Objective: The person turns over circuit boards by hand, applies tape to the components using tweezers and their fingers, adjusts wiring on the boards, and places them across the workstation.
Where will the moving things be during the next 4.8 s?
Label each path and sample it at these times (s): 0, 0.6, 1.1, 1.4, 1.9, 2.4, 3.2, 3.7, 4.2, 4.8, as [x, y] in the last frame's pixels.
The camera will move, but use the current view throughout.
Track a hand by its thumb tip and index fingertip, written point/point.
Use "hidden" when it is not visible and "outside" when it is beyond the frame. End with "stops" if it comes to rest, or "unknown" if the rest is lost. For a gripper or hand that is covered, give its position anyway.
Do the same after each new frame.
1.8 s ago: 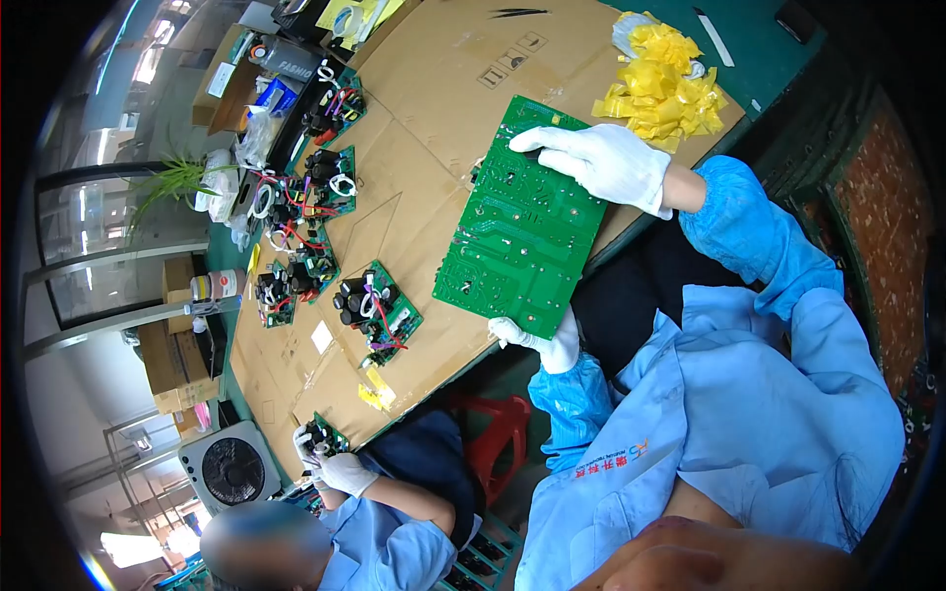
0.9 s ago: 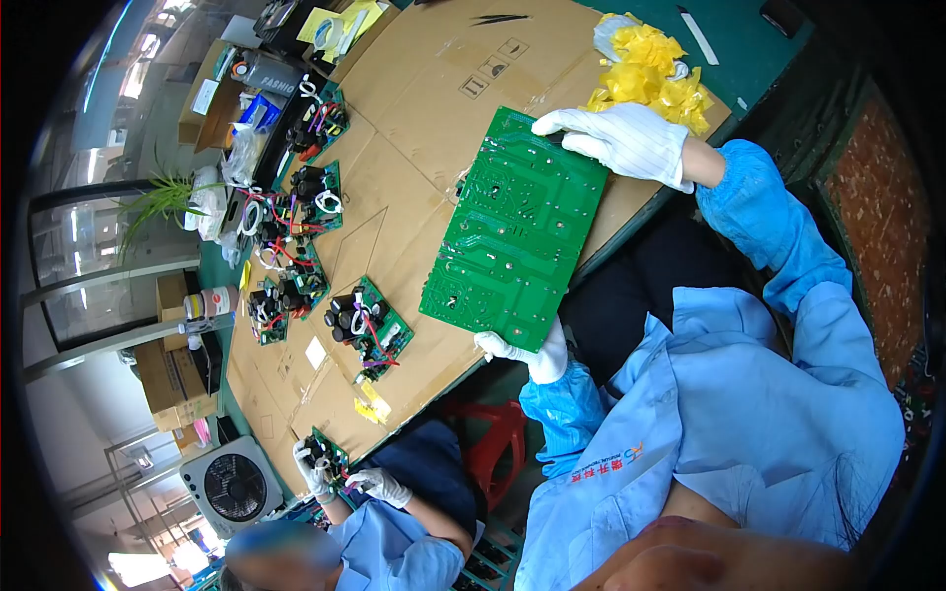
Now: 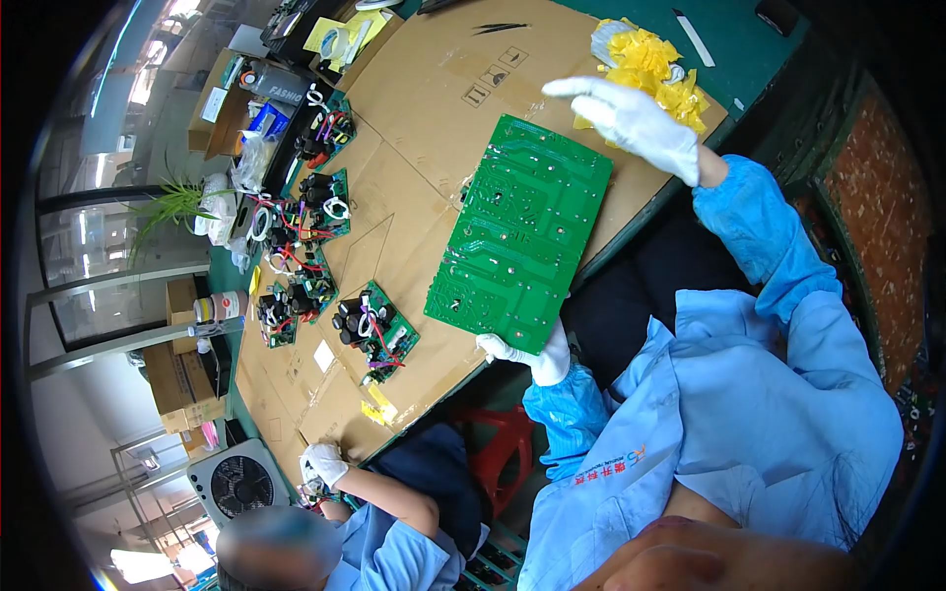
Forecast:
green circuit board with capacitors and wires: [501, 279] [499, 279] [577, 290] [558, 295] [555, 300] [558, 301] [512, 296] [463, 288] [481, 304] [488, 305]
green circuit board with capacitors and wires: [540, 179] [540, 179] [558, 195] [554, 201] [552, 203] [551, 203] [537, 212] [530, 216] [541, 236] [549, 238]
small flat metal blade tool: hidden hidden [658, 142] [629, 156] [645, 153] [616, 122] [438, 204] [418, 184] [429, 209] [452, 242]
strip of yellow tape: hidden hidden [602, 280] [584, 287] [586, 288] [584, 290] hidden hidden hidden hidden
left hand: [482, 344]/[489, 283] [469, 344]/[479, 278] [572, 336]/[574, 276] [546, 343]/[552, 285] [518, 345]/[487, 293] [562, 350]/[568, 295] [489, 307]/[516, 266] [450, 317]/[493, 267] [486, 245]/[438, 236] [493, 260]/[449, 252]
right hand: [579, 109]/[552, 95] [681, 138]/[669, 102] [651, 159]/[643, 117] [627, 173]/[616, 139] [642, 168]/[632, 134] [613, 143]/[601, 101] [451, 216]/[468, 201] [431, 206]/[450, 186] [443, 234]/[452, 206] [481, 243]/[466, 222]

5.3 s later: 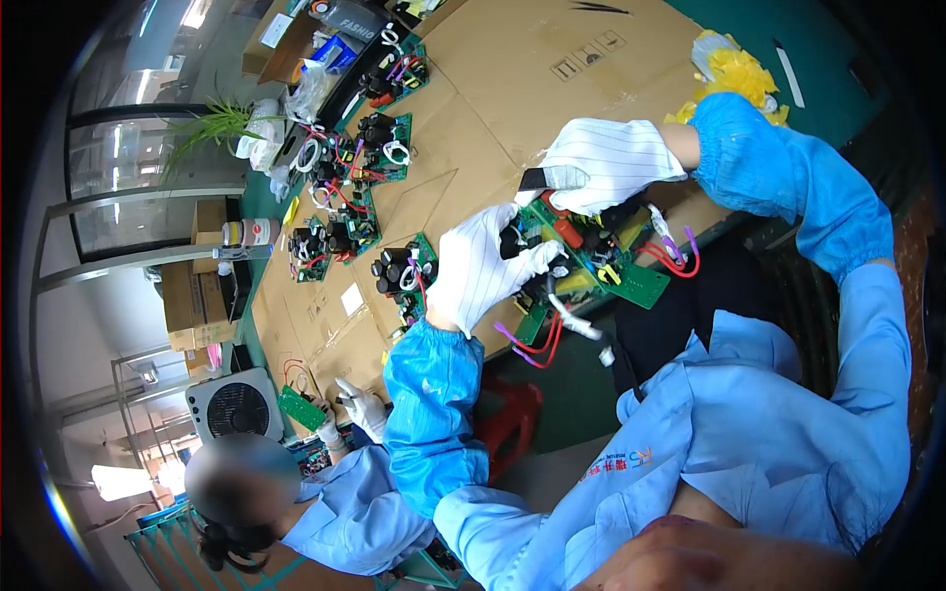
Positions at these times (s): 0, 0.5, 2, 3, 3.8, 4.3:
green circuit board with capacitors and wires: [535, 273] [521, 250] [573, 270] [567, 259] [561, 243] [558, 250]
green circuit board with capacitors and wires: [612, 233] [600, 101] stops
small flat metal blade tool: [534, 179] [546, 7] hidden hidden hidden [630, 177]
left hand: [559, 253]/[519, 219] [466, 207]/[472, 209] [575, 270]/[553, 233] [552, 235]/[539, 224] [551, 204]/[536, 197] [547, 257]/[520, 213]
right hand: [561, 207]/[533, 200] [552, 33]/[552, 20] [597, 247]/[583, 206] [604, 245]/[598, 200] [595, 205]/[592, 183] [623, 196]/[623, 165]

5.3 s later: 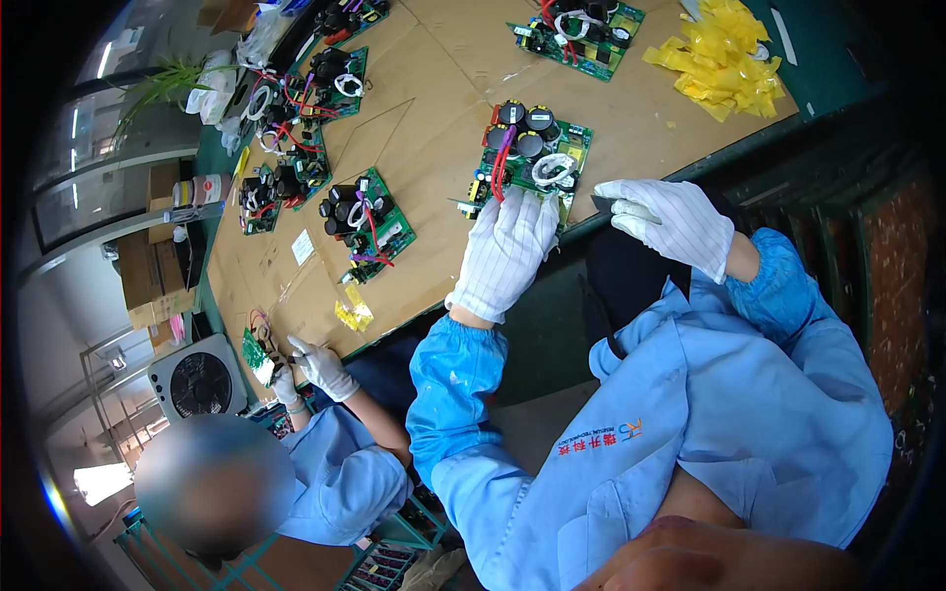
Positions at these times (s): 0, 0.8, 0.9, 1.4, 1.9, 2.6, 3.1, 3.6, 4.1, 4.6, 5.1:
green circuit board with capacitors and wires: [531, 165] [540, 173] [539, 172] [539, 172] [544, 175] [558, 165] [555, 168] [555, 168] [556, 170] [557, 167] [561, 163]
small flat metal blade tool: [603, 202] [602, 214] [606, 218] [597, 215] [622, 197] [661, 169] [606, 195] [606, 176] [607, 157] stops
strip of yellow tape: hidden [562, 194] [563, 195] [559, 201] [552, 157] hidden hidden hidden hidden hidden hidden
left hand: [544, 236]/[548, 194] [575, 232]/[583, 215] [575, 233]/[584, 214] [586, 228]/[586, 210] [585, 231]/[587, 212] [592, 190]/[541, 94] [566, 133]/[564, 109] stops
right hand: [618, 223]/[606, 193] [618, 225]/[591, 189] [621, 229]/[591, 195] [631, 221]/[603, 193] [647, 170]/[585, 136] [676, 187]/[678, 168] [635, 204]/[613, 180] [635, 199]/[587, 183] [630, 161]/[601, 145] [620, 171]/[595, 149] [618, 167]/[596, 149]

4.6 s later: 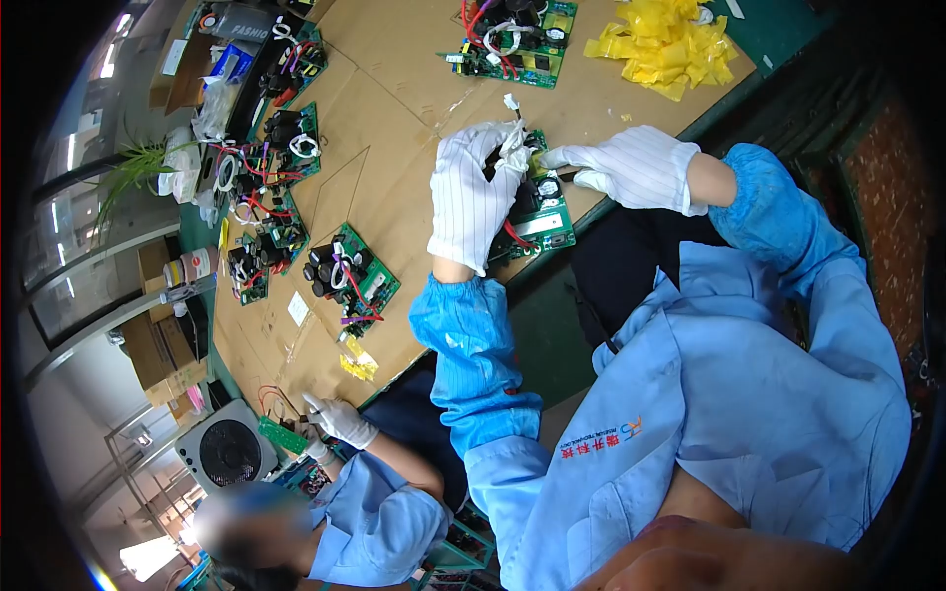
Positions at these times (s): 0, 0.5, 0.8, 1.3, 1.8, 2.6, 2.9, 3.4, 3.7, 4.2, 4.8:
green circuit board with capacitors and wires: [517, 192] [520, 188] [519, 188] [516, 195] [519, 201] [474, 200] [460, 195] [448, 196] stops
small flat metal blade tool: [568, 173] [567, 172] [561, 174] [626, 110] [698, 44] [553, 108] stops
small piece of yellow tape: [538, 161] [538, 161] [539, 162] [541, 107] hidden hidden hidden hidden hidden hidden hidden
left hand: [519, 154]/[510, 128] [520, 155]/[511, 130] [521, 155]/[512, 130] [519, 153]/[509, 129] [491, 243]/[453, 200] [518, 231]/[476, 219] [395, 237]/[412, 223] [376, 239]/[402, 217] [379, 243]/[400, 218] stops
right hand: [583, 179]/[554, 162] [579, 177]/[555, 161] [592, 173]/[560, 160] [608, 126]/[565, 107] [704, 65]/[686, 22] [569, 119]/[547, 79] [570, 118]/[544, 79] [565, 118]/[535, 83] stops

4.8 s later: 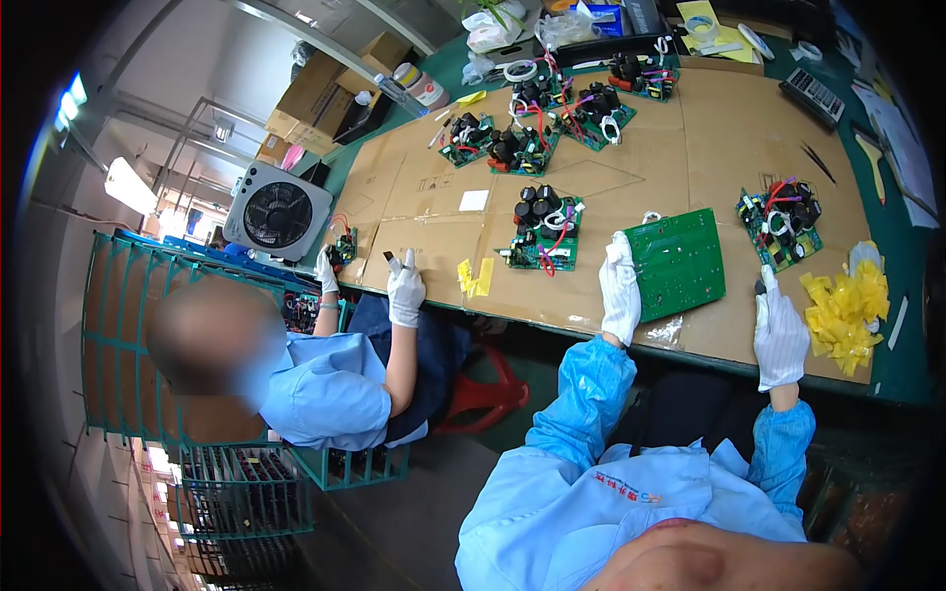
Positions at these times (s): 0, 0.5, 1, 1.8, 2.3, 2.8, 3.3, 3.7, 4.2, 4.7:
green circuit board with capacitors and wires: [671, 266] [673, 267] [673, 268] [672, 265] [675, 288] [454, 208] [456, 213] [453, 218] [454, 218] [463, 216]
left hand: [616, 240]/[633, 241] [616, 243]/[633, 242] [617, 247]/[632, 240] [614, 245]/[608, 231] [617, 263]/[630, 270] [418, 231]/[421, 223] [490, 217]/[475, 226] stops

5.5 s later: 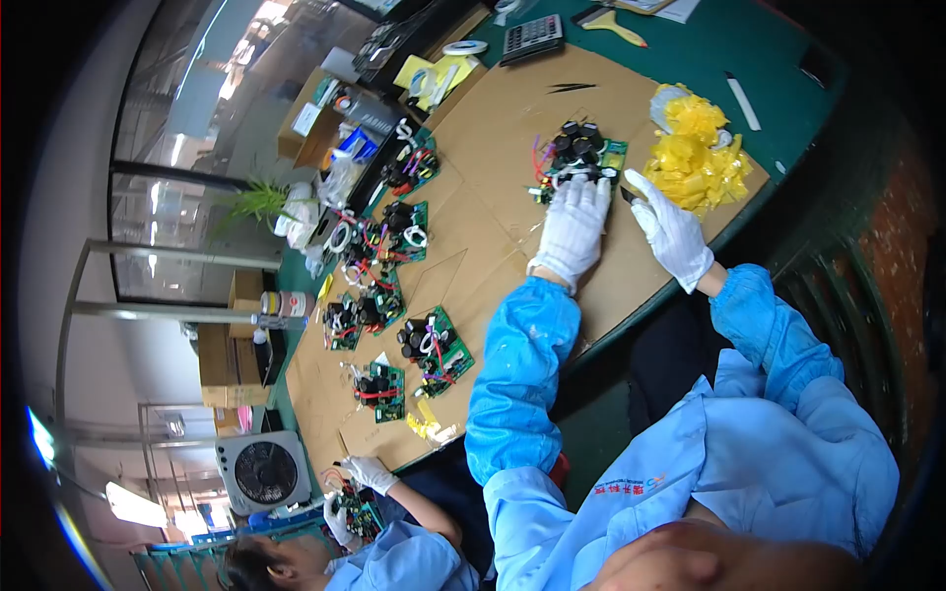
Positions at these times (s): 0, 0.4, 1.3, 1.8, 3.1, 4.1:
green circuit board with capacitors and wires: [581, 165] [580, 163] [567, 168] [550, 186] stops
small flat metal blade tool: [628, 195] [618, 204] [613, 211] [612, 217] hidden hidden
left hand: [597, 218]/[601, 179] [598, 213]/[595, 193] [593, 210]/[588, 196] [592, 228]/[579, 205] [603, 229]/[587, 214] [593, 232]/[573, 213]
right hand: [639, 210]/[635, 175] [629, 217]/[621, 188] [627, 221]/[615, 200] [625, 225]/[612, 204] [551, 163]/[538, 139] [552, 166]/[541, 142]

